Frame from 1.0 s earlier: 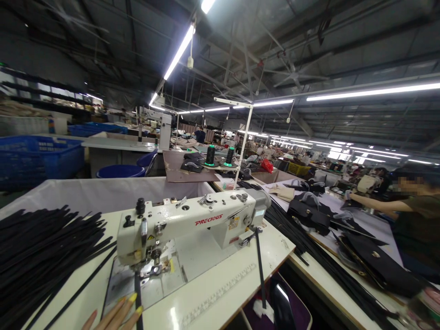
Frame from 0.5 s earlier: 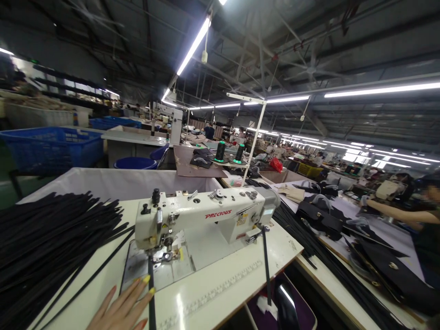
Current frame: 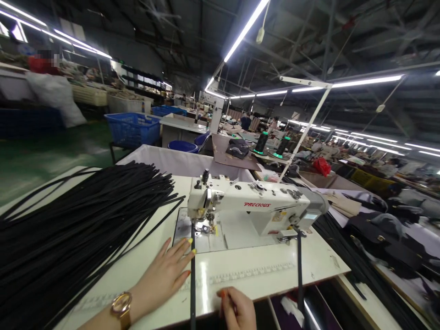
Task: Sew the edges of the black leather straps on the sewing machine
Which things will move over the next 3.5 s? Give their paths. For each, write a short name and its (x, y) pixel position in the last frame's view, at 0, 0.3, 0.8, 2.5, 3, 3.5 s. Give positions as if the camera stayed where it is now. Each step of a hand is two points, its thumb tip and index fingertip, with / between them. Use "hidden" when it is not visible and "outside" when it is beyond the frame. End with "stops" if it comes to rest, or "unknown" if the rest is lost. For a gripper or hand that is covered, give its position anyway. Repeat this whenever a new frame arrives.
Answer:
black leather strap: (193, 275) (193, 267) (193, 255) (187, 189) (184, 197) (180, 206)

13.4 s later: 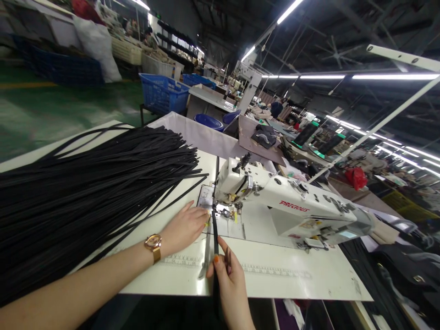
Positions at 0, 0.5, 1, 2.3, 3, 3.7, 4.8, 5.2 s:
black leather strap: (217, 171) (217, 171) (217, 171) (217, 171) (217, 171) (217, 171) (208, 190) (204, 199)
black leather strap: (216, 246) (214, 244) (215, 240) (211, 242) (211, 240) (210, 243) (212, 239) (217, 232)
small thread snips: (228, 260) (224, 252) (221, 249) (212, 259) (221, 248) (223, 249) (227, 267) (223, 252)
left hand: (205, 223)/(212, 220) (206, 228)/(213, 220) (204, 228)/(207, 218) (204, 226)/(209, 217) (206, 227)/(213, 219) (206, 228)/(214, 220) (220, 182)/(219, 183) (201, 199)/(197, 202)
right hand: (218, 254)/(218, 238) (211, 245)/(211, 237) (206, 245)/(212, 238) (203, 249)/(209, 238) (212, 242)/(210, 234) (215, 245)/(211, 235) (222, 263)/(217, 247) (228, 249)/(217, 256)

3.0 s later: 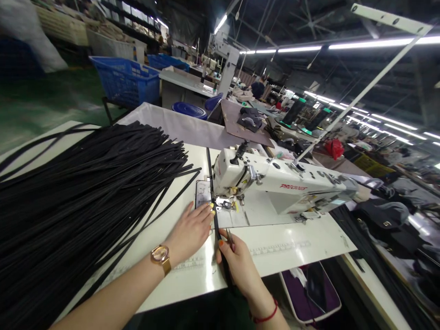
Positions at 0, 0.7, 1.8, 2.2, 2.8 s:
black leather strap: (209, 167) (209, 167) (204, 187) (202, 196) (198, 198)
black leather strap: (217, 234) (217, 236) (218, 233) (222, 227) (230, 261)
small thread snips: (230, 241) (231, 241) (240, 258) (234, 247) (214, 209)
left hand: (210, 224)/(216, 214) (210, 225)/(217, 215) (217, 175)/(215, 176) (200, 197)/(196, 201) (195, 201)/(193, 207)
right hand: (220, 238)/(216, 230) (223, 240)/(218, 231) (234, 256)/(225, 241) (239, 243)/(228, 252) (211, 203)/(209, 206)

